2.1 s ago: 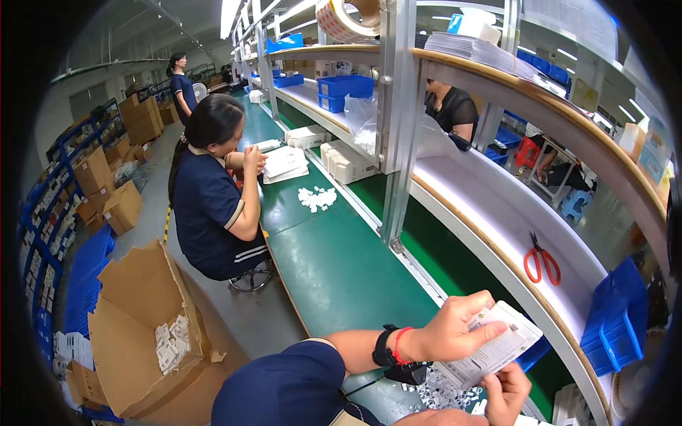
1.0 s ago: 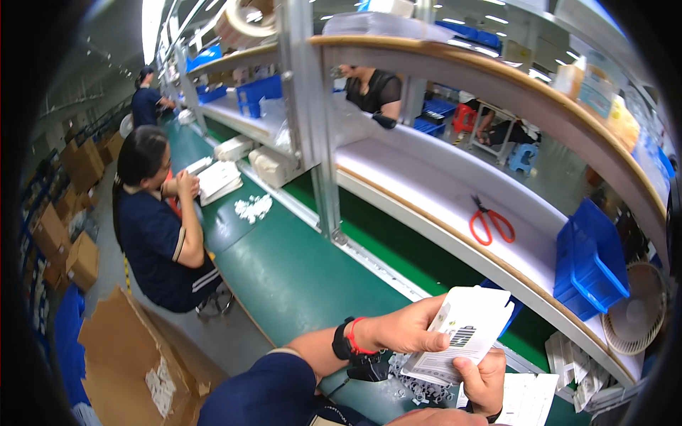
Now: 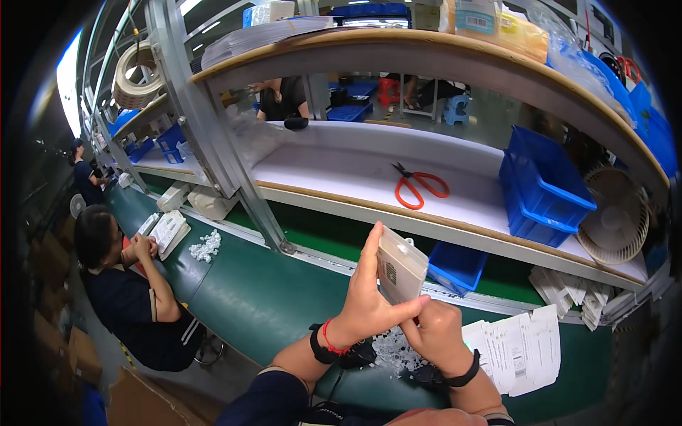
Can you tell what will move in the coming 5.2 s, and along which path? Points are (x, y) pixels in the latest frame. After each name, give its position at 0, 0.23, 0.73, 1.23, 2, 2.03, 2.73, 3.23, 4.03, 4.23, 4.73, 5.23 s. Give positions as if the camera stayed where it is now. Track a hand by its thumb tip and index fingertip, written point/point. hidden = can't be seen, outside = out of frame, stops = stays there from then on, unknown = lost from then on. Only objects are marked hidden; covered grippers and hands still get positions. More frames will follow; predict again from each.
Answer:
white battery box: (401, 268) (409, 269) (423, 286) (413, 290) (432, 278) (433, 278) (431, 270) (369, 275) (274, 299) stops
white battery box: hidden hidden hidden hidden hidden hidden hidden (485, 347) (470, 349) (474, 350) (494, 321) (424, 310)
small white plastic hang tab: hidden hidden hidden hidden hidden hidden hidden hidden hidden (391, 314) (402, 290) (411, 291)
left hand: (422, 301)/(376, 224) (426, 303)/(395, 232) (430, 313)/(427, 256) (426, 316)/(449, 265) (410, 307)/(414, 245) (410, 307)/(413, 245) (409, 298)/(409, 240) (362, 303)/(345, 253) (387, 320)/(390, 312) (388, 317)/(388, 312) (401, 295)/(399, 288) (410, 296)/(412, 272)
right hand: (400, 311)/(414, 315) (445, 299)/(442, 269) (453, 301)/(450, 266) (448, 294)/(454, 279) (448, 289)/(458, 260) (446, 290)/(457, 260) (458, 280)/(455, 277) (487, 281)/(490, 271) (455, 362)/(482, 340) (457, 360)/(490, 331) (498, 312)/(500, 301) (421, 297)/(422, 288)

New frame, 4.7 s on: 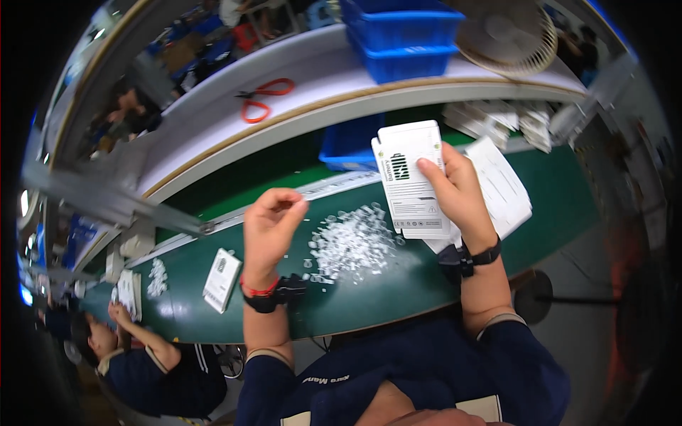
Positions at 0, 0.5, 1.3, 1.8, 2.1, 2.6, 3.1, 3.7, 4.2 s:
white battery box: (412, 179) (323, 206) (329, 208) (323, 209) (317, 203) (318, 209) (322, 219) (287, 217) (289, 217)
small white plastic hang tab: (304, 199) (307, 195) (310, 187) hidden hidden hidden (348, 183) hidden hidden
left hand: (304, 205)/(300, 200) (310, 201)/(297, 178) (306, 190)/(303, 189) (304, 193)/(301, 191) (310, 194)/(306, 191) (315, 203)/(310, 200) (329, 205)/(315, 194) (222, 223)/(304, 159) (222, 252)/(307, 162)
right hand: (415, 169)/(413, 156) (318, 195)/(314, 186) (328, 194)/(314, 174) (326, 204)/(306, 175) (323, 208)/(302, 176) (334, 202)/(318, 195) (348, 183)/(346, 178) (317, 222)/(305, 223) (315, 228)/(322, 231)

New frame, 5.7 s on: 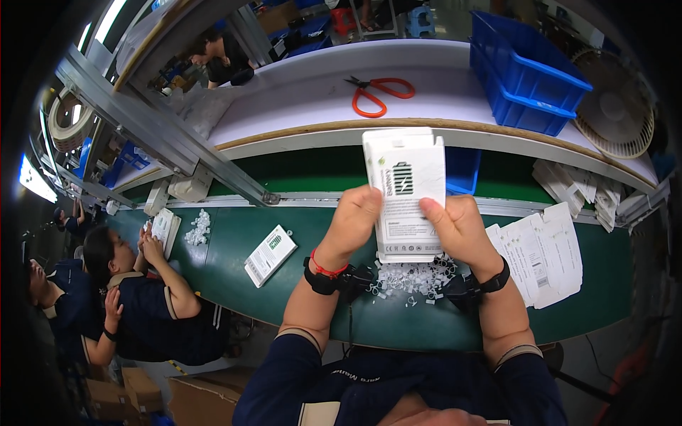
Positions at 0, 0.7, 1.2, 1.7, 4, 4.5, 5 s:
white battery box: (406, 194) (395, 186) (419, 199) (404, 191) (316, 225) (267, 247) (255, 259)
white battery box: hidden hidden hidden hidden (485, 269) (485, 269) (492, 254)
left hand: (373, 189)/(402, 189) (372, 184)/(398, 189) (408, 204)/(402, 179) (418, 222)/(384, 148) (336, 245)/(307, 204) (287, 256)/(260, 238) (342, 243)/(333, 218)
right hand: (420, 206)/(412, 214) (405, 217)/(395, 218) (434, 186)/(422, 194) (411, 199)/(411, 203) (458, 184)/(466, 142) (477, 210)/(472, 194) (484, 259)/(505, 229)

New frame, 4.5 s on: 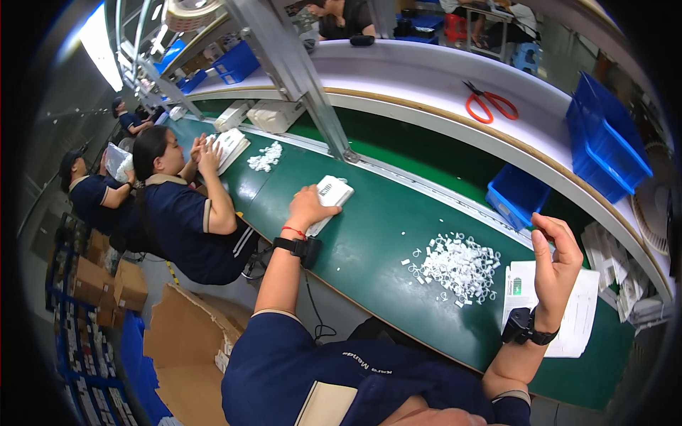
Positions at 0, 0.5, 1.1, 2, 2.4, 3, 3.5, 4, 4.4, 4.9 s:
white battery box: (520, 293) (522, 289) (532, 296) (467, 233) (474, 229) (482, 212) (474, 231) (470, 209) (474, 211) (480, 227)
small white plastic hang tab: hidden hidden (456, 231) (478, 218) (483, 209) (478, 195) hidden hidden hidden hidden
left hand: (341, 215)/(321, 190) (401, 222)/(402, 197) (456, 237)/(457, 233) (475, 220)/(487, 207) (477, 211)/(484, 201) (472, 202)/(471, 197) (469, 197)/(467, 197) (468, 195)/(464, 192) (472, 201)/(469, 196) (479, 225)/(479, 221)
right hand: (536, 232)/(536, 218) (513, 290)/(541, 271) (534, 285)/(556, 273) (484, 217)/(478, 210) (485, 216)/(485, 211) (496, 208)/(507, 175) (481, 219)/(482, 196) (471, 224)/(480, 184) (473, 228)/(485, 185) (488, 229)/(495, 221)

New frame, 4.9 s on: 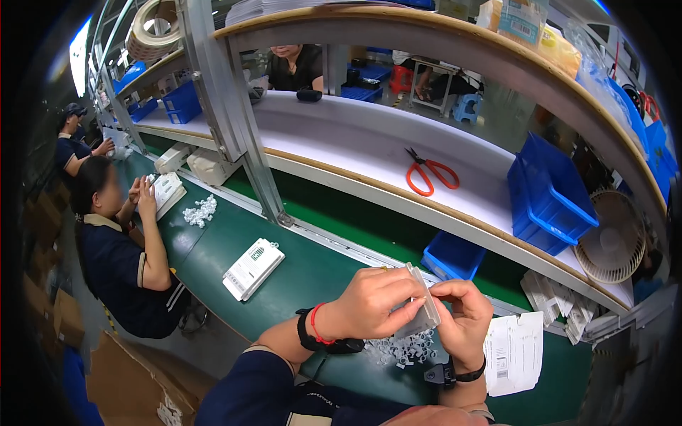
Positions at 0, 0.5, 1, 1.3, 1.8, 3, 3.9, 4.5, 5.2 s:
white battery box: (420, 301) (413, 317) (386, 279) (373, 299) (378, 309) (417, 278) (446, 274) (426, 267) (406, 265)
left hand: (419, 299)/(419, 296) (425, 331)/(427, 276) (379, 266)/(362, 258) (315, 314)/(418, 246) (325, 344)/(423, 260) (408, 290)/(415, 287) (423, 297)/(419, 261) (419, 300)/(425, 229) (400, 289)/(419, 232)
right hand: (428, 300)/(435, 293) (436, 306)/(444, 299) (419, 294)/(406, 286) (395, 319)/(380, 309) (392, 334)/(388, 314) (418, 307)/(409, 297) (460, 279)/(459, 262) (450, 282)/(437, 258) (429, 278)/(433, 248)

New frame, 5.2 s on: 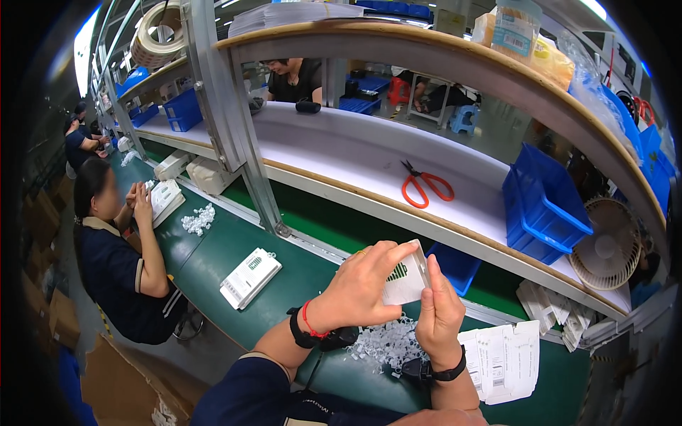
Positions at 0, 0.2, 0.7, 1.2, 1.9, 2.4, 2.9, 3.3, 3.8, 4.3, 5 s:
white battery box: (403, 276) (404, 276) (400, 284) (398, 287) (399, 286) (398, 287) (398, 287) (398, 287) (400, 286) (396, 286) (381, 262)
left hand: (397, 300)/(416, 243) (400, 301)/(416, 244) (402, 307)/(434, 259) (399, 309)/(438, 265) (398, 306)/(438, 264) (398, 309)/(437, 266) (401, 310)/(434, 267) (401, 312)/(434, 269) (399, 312)/(431, 272) (394, 310)/(426, 271) (384, 284)/(404, 235)
right hand: (426, 289)/(430, 259) (428, 289)/(433, 260) (436, 290)/(431, 280) (427, 284)/(435, 273) (428, 284)/(434, 272) (428, 282)/(434, 273) (436, 281)/(438, 285) (435, 280)/(437, 285) (429, 283)/(434, 285) (430, 284)/(436, 277) (479, 267)/(510, 241)

